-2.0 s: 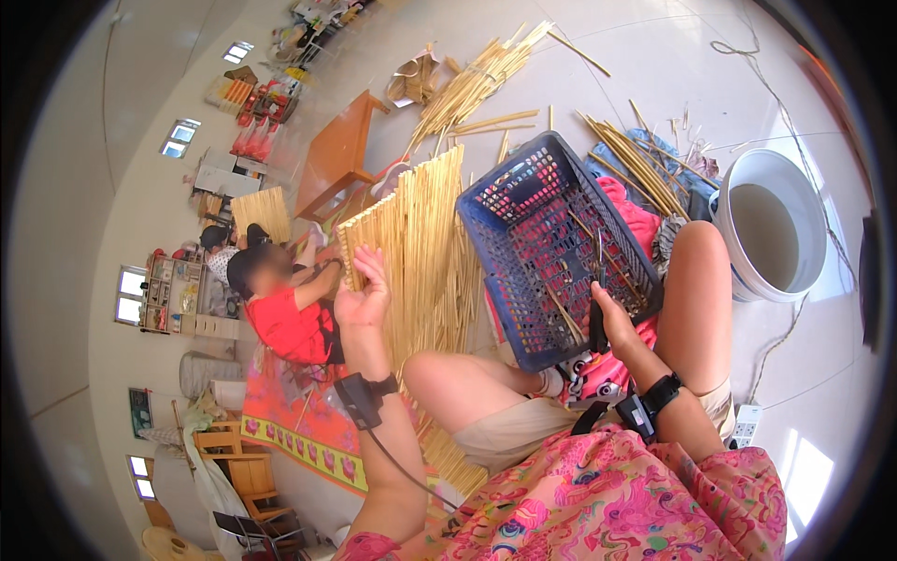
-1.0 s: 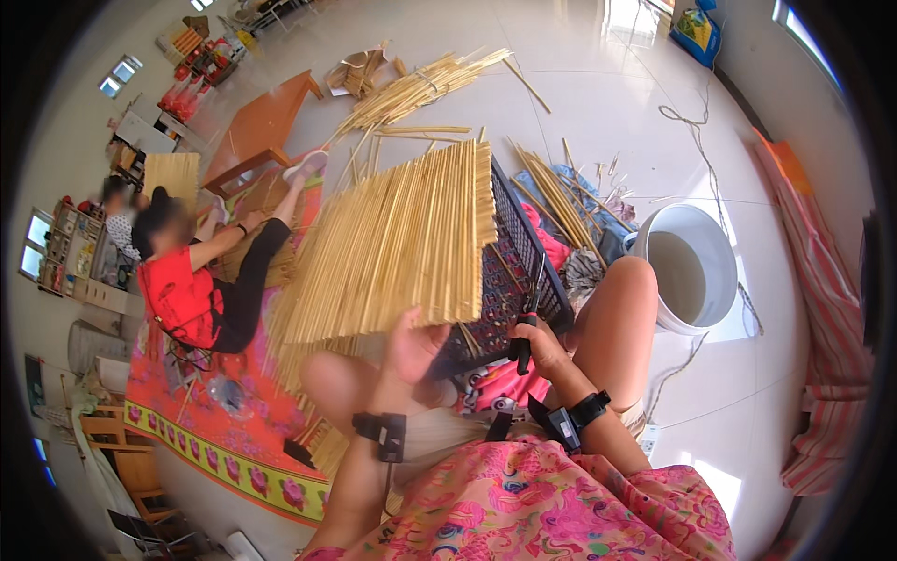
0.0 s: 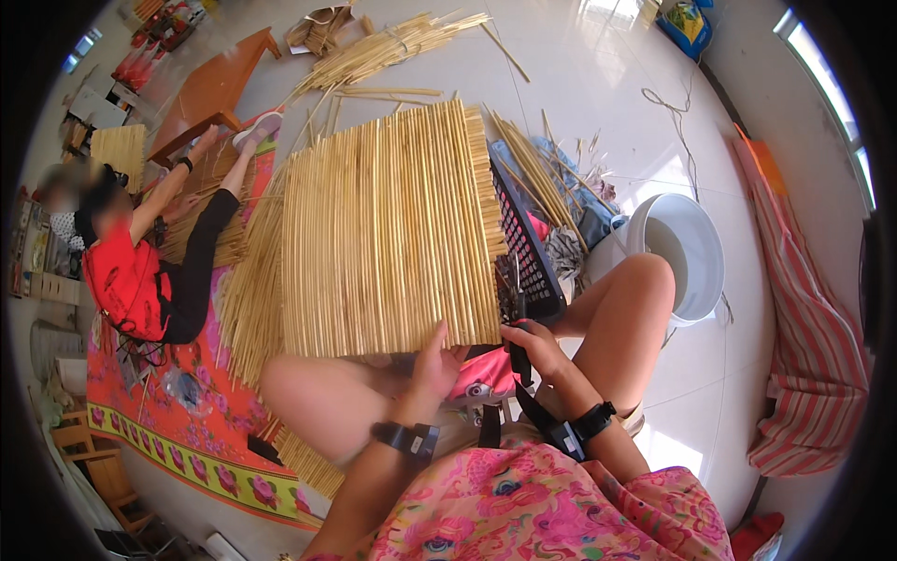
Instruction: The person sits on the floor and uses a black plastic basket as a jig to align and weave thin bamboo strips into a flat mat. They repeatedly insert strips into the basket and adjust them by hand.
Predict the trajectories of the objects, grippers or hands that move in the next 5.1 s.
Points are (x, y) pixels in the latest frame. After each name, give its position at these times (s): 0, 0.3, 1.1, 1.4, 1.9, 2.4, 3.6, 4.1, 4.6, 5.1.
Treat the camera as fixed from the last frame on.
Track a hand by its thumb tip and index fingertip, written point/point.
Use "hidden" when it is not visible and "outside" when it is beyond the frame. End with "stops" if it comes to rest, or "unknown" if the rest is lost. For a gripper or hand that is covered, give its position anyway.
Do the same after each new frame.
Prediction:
black-handled pruning shears: (516, 314) (510, 315) (508, 317) (503, 318) stops
right hand: (506, 324)/(506, 337) (501, 332)/(499, 339) (501, 327)/(497, 340) (494, 329)/(492, 344) (490, 325)/(487, 340) stops

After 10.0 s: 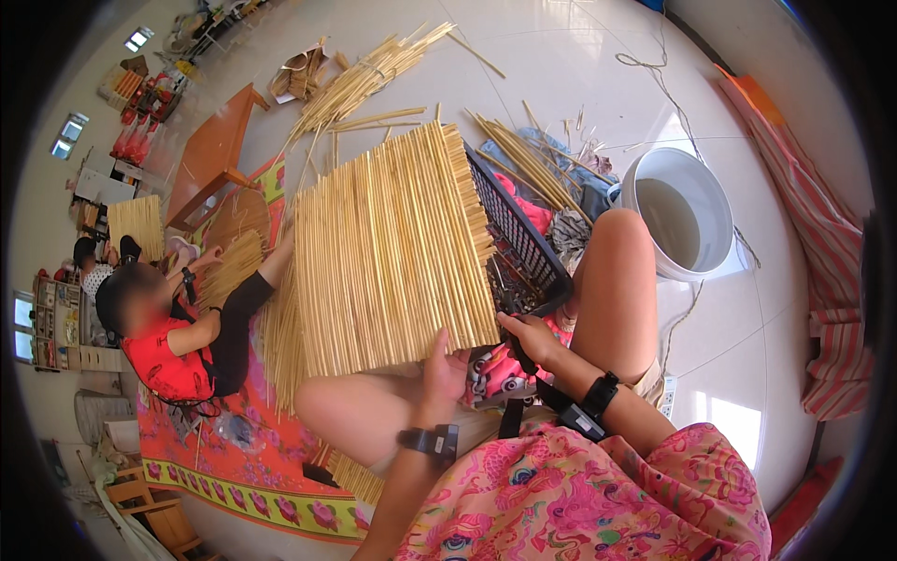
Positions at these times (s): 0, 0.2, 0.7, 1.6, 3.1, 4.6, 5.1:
black-handled pruning shears: (507, 309) (508, 308) (505, 306) (511, 297) (458, 360) stops
right hand: (500, 314)/(505, 336) (501, 315)/(507, 334) (498, 313)/(505, 330) (502, 311)/(509, 323) (475, 241)/(472, 247) (471, 248)/(471, 252) (492, 303)/(508, 300)

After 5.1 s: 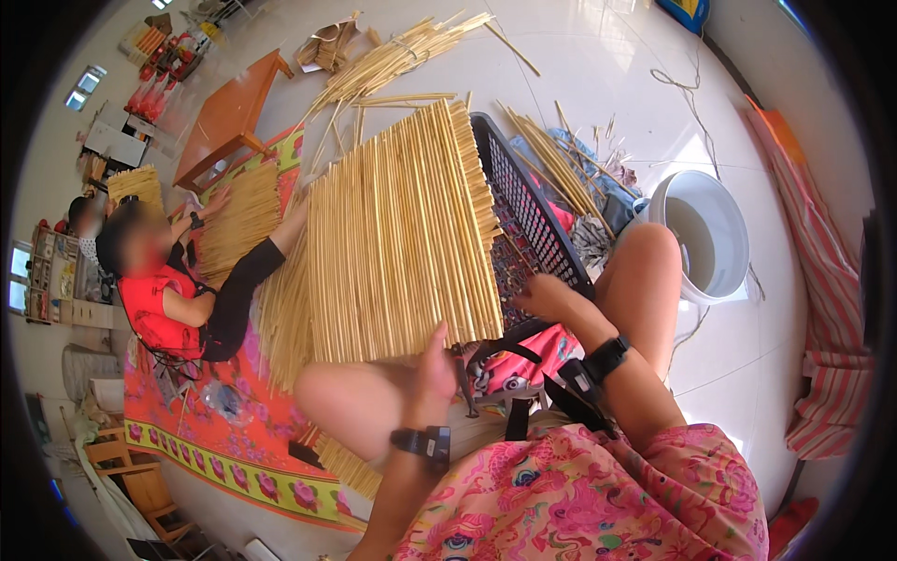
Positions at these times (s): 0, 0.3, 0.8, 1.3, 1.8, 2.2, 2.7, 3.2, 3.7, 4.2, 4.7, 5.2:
black-handled pruning shears: (469, 356) (477, 353) (487, 335) (540, 303) (532, 299) (525, 309) (520, 309) (520, 308) (530, 297) (521, 307) (519, 304) (529, 301)
left hand: (443, 322)/(460, 313) (449, 314)/(470, 309) (445, 303)/(467, 294) (444, 311)/(456, 301) (447, 321)/(453, 311) (451, 325)/(456, 315) (455, 326)/(460, 317) (458, 325)/(462, 315) (457, 324)/(461, 316) (455, 323)/(461, 315) (454, 322)/(461, 315) (446, 320)/(455, 312)
right hand: (510, 300)/(525, 300) (478, 377)/(507, 335) (496, 364)/(515, 331) (547, 339)/(532, 328) (519, 311)/(515, 316) (520, 314)/(515, 335) (518, 310)/(509, 333) (516, 309)/(512, 334) (526, 308)/(523, 328) (520, 312)/(513, 334) (516, 311)/(519, 329) (525, 312)/(525, 327)

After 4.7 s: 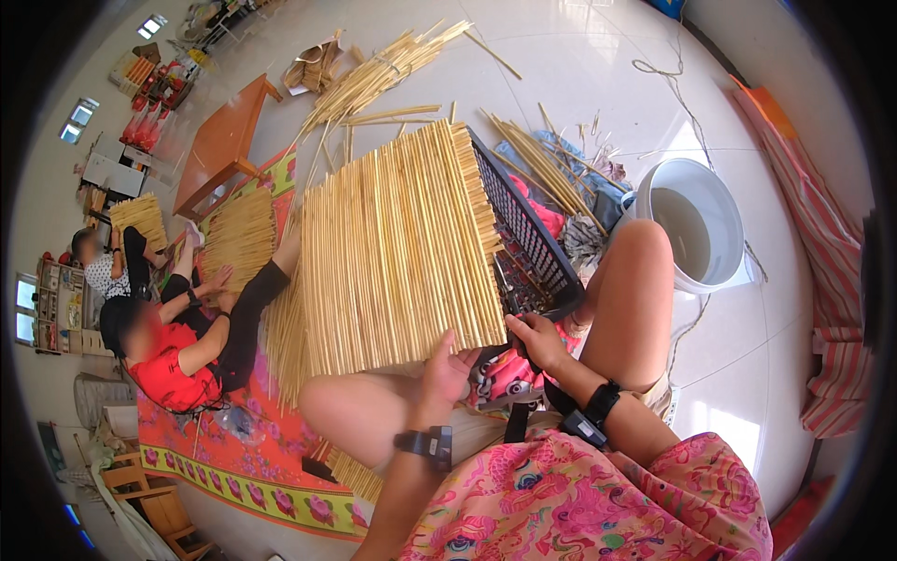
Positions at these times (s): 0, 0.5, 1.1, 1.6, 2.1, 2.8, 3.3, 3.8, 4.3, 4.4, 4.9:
black-handled pruning shears: (512, 309) (520, 306) (513, 314) (512, 313) (520, 308) (490, 348) (468, 359) stops
right hand: (509, 316)/(514, 334) (517, 317)/(520, 331) (507, 317)/(507, 339) (508, 320)/(510, 340) (518, 319)/(518, 337) (496, 347)/(525, 335) (511, 290)/(516, 298) (489, 258)/(489, 262) stops

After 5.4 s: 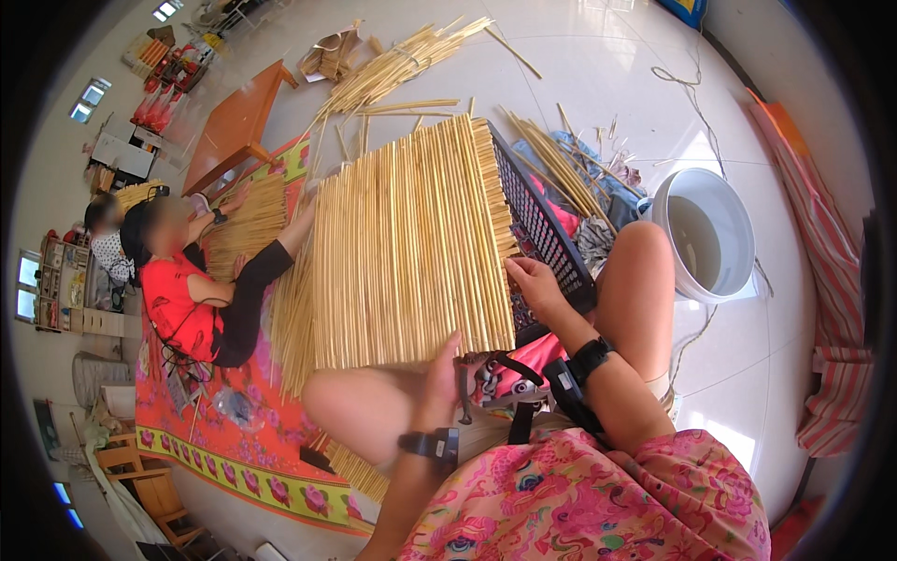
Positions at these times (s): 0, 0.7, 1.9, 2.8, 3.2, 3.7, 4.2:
black-handled pruning shears: (478, 360) (483, 337) (534, 294) (522, 308) stops
left hand: (458, 333)/(472, 324) (453, 307)/(478, 296) (452, 324)/(465, 316) (460, 331)/(471, 323) stops
right hand: (508, 263)/(506, 270) (471, 376)/(517, 321) (529, 317)/(527, 319) (513, 314)/(515, 329) stops

